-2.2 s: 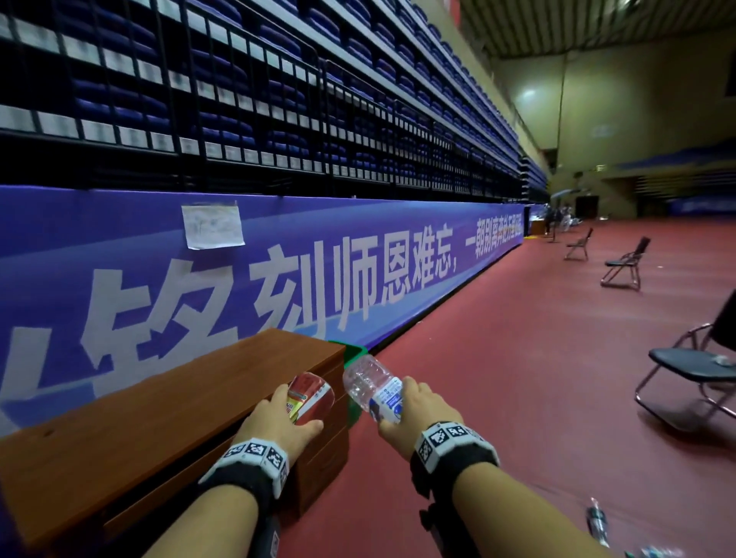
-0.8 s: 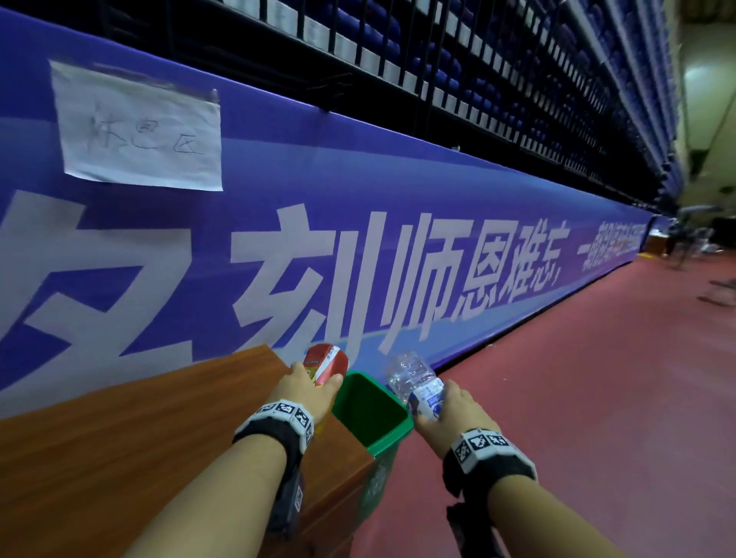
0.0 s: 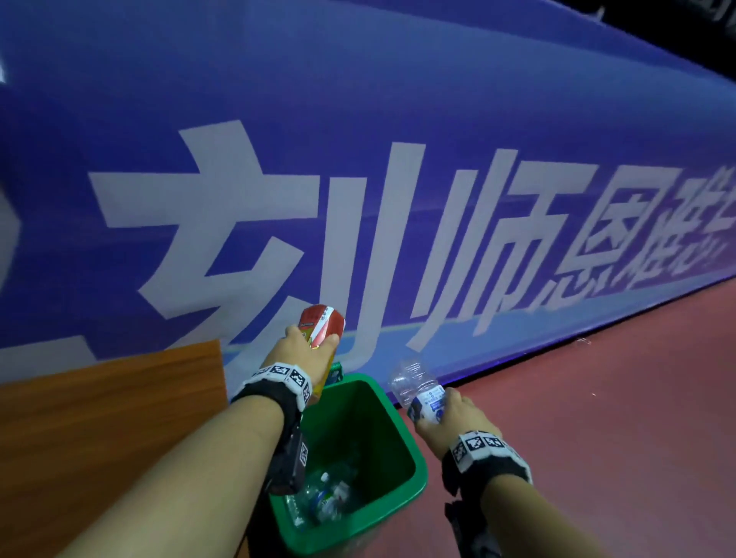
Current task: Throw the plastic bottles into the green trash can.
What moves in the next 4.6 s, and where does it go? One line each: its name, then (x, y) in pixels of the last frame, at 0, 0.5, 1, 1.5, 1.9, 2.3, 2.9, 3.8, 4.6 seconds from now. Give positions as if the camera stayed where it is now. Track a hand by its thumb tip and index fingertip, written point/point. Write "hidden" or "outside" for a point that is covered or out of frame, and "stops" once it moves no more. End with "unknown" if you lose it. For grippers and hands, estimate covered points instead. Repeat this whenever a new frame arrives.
red-labeled bottle with yellow drink: (319, 343) (308, 356) (320, 363) (372, 382) hidden hidden hidden hidden hidden
clear bottle with blue and white label: (421, 394) (380, 361) (366, 430) (366, 430) hidden hidden hidden hidden hidden
left hand: (334, 337)/(300, 338) (315, 347)/(289, 363) (322, 358)/(296, 377) (310, 344)/(266, 363) outside unknown
right hand: (416, 411)/(440, 405) (379, 361)/(396, 343) (360, 350)/(368, 332) (340, 341)/(332, 321) outside/(234, 544) unknown

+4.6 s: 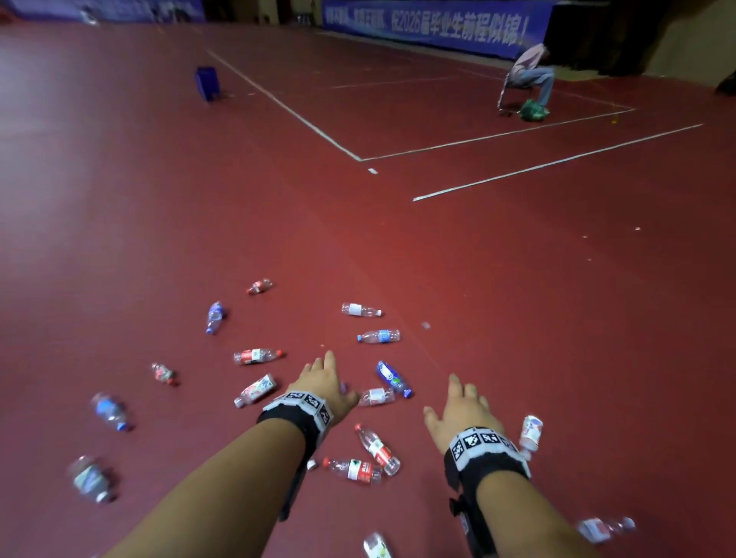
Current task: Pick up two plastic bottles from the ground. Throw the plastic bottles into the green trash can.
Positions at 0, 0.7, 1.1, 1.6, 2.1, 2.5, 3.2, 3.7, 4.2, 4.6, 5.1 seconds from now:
blue Mizone bottle: (393, 379) (393, 379) (393, 379) (393, 379) (410, 384) (432, 396) (488, 258) outside hidden hidden hidden
clear bottle with white label and white cap: (375, 397) (375, 397) (375, 397) (375, 397) (375, 397) (368, 397) (432, 223) (683, 150) hidden hidden hidden
left hand: (360, 389)/(327, 346) (342, 289)/(327, 267) (360, 310)/(350, 298) (369, 401)/(354, 382) (378, 399)/(370, 373) (382, 407)/(385, 381) (432, 237)/(432, 215) (670, 197)/(728, 100) unknown
right hand: (428, 403)/(456, 368) (392, 295)/(413, 275) (397, 310)/(414, 290) (384, 379)/(393, 356) (410, 391)/(417, 380) (431, 403)/(439, 392) (475, 269)/(502, 253) outside unknown

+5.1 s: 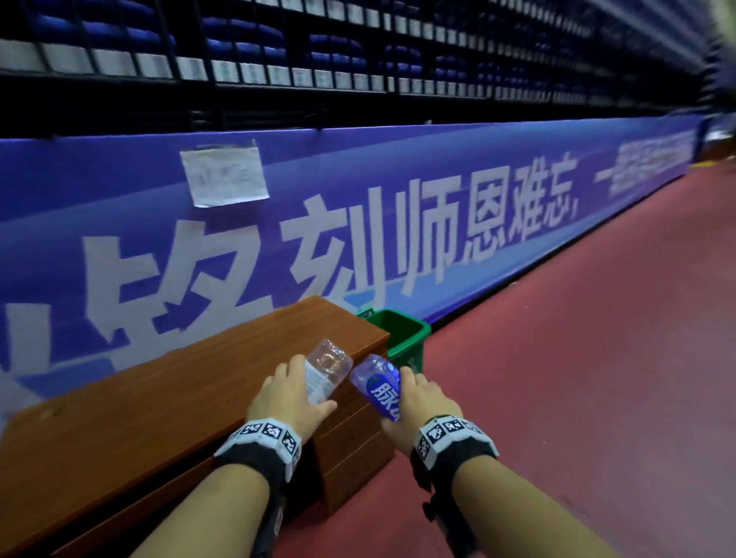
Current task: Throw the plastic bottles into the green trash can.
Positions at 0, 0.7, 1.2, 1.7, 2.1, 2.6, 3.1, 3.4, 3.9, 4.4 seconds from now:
blue Mizone bottle: (383, 390) (429, 292) (412, 256) (413, 241) (388, 240) (382, 264) (394, 284) (394, 284) hidden hidden
clear bottle with white label and white cap: (323, 373) (393, 278) (385, 251) (384, 240) (359, 235) (361, 266) (370, 282) (375, 276) hidden hidden
left hand: (338, 398)/(306, 356) (405, 289)/(384, 272) (395, 259)/(379, 248) (393, 247)/(374, 236) (369, 244)/(353, 233) (365, 260)/(351, 261) (374, 276)/(356, 278) (377, 271)/(357, 270) (382, 284)/(369, 281) (635, 383)/(721, 393)
right hand: (382, 417)/(400, 370) (431, 304)/(440, 277) (412, 262)/(421, 243) (413, 247)/(419, 232) (390, 246)/(392, 232) (382, 266)/(385, 258) (381, 276)/(379, 272) (381, 272)/(378, 268) (379, 275)/(362, 266) (559, 360)/(553, 363)

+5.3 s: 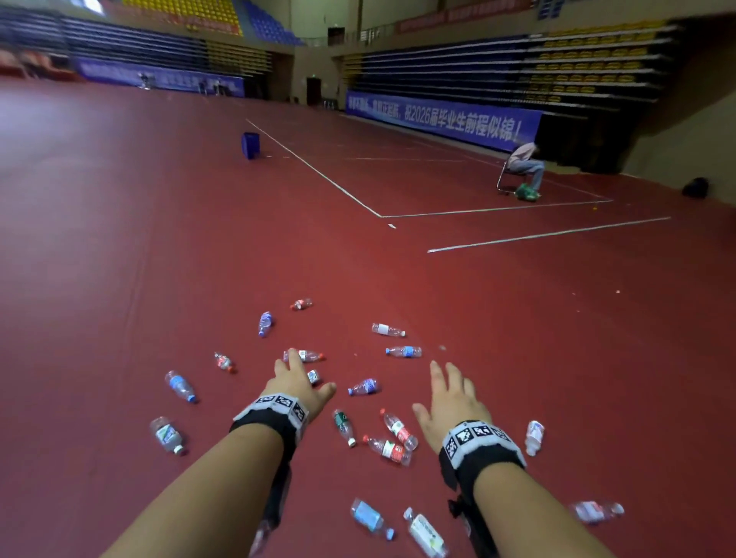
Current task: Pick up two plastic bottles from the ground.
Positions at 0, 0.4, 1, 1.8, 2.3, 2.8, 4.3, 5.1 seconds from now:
small cola bottle with red cap: (301, 304) (301, 304) (301, 304) (301, 304) (301, 304) (301, 304) (306, 224) (315, 260)
purple-tinted Ganten water bottle: (266, 323) (266, 323) (266, 323) (266, 323) (266, 323) (266, 323) (266, 323) (300, 255)
left hand: (332, 381)/(289, 345) (314, 280)/(285, 257) (314, 217)/(292, 203) (276, 192)/(261, 184) (269, 213)/(255, 211) (269, 306)/(254, 307) (280, 223)/(277, 222) (293, 253)/(300, 253)
right hand: (416, 399)/(436, 357) (372, 280)/(386, 257) (348, 221)/(359, 208) (303, 196)/(310, 187) (298, 213)/(299, 208) (304, 296)/(294, 290) (301, 223)/(309, 223) (313, 257)/(319, 260)

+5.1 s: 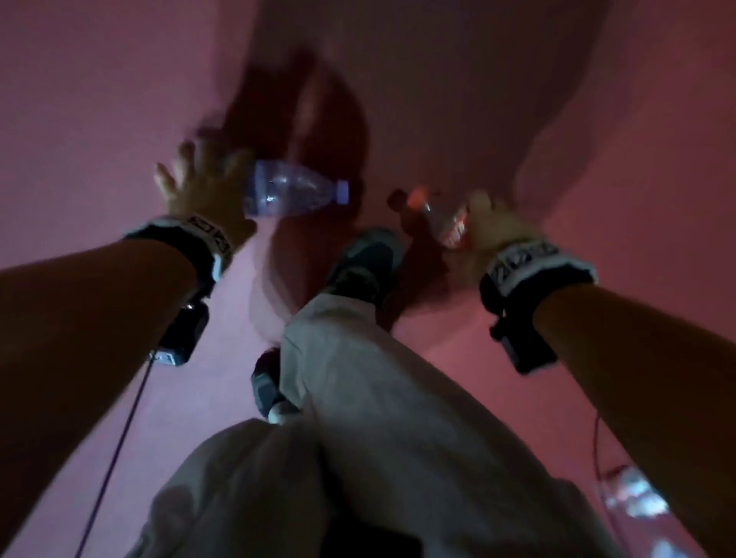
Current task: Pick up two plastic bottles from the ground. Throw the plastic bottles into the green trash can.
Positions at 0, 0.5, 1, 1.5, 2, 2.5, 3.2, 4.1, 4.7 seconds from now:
small cola bottle with red cap: (449, 223) hidden hidden hidden hidden hidden outside outside outside
purple-tinted Ganten water bottle: (274, 188) hidden hidden hidden hidden outside outside outside outside

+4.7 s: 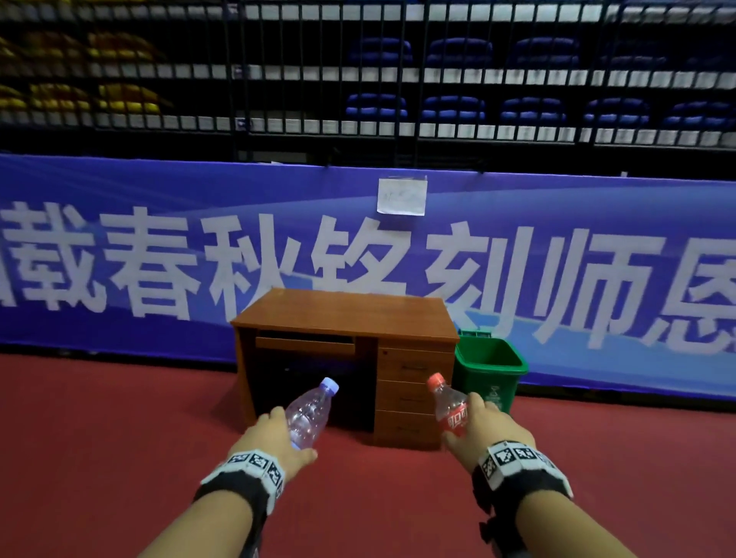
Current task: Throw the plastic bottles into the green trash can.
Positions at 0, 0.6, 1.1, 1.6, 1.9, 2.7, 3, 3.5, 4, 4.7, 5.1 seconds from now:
small cola bottle with red cap: (452, 408) (474, 326) (469, 299) (511, 289) (522, 267) (504, 285) (501, 299) (503, 313) hidden hidden hidden
purple-tinted Ganten water bottle: (307, 418) (392, 315) (412, 290) (476, 276) (487, 262) (479, 277) (484, 288) (487, 300) hidden hidden hidden
left hand: (320, 452)/(287, 422) (402, 331)/(383, 321) (420, 300)/(405, 293) (480, 285)/(470, 278) (490, 270)/(479, 265) (485, 278)/(474, 277) (490, 287)/(482, 291) (489, 290)/(474, 289) (438, 273)/(419, 271) (455, 402)/(466, 426) (352, 409)/(348, 435)
right hand: (440, 432)/(463, 409) (466, 343)/(481, 333) (463, 314)/(477, 308) (507, 296)/(517, 298) (519, 279)/(527, 275) (499, 289)/(513, 284) (498, 293)/(507, 293) (499, 293)/(504, 293) (446, 276)/(444, 273) (402, 361)/(382, 355) (312, 383)/(286, 380)

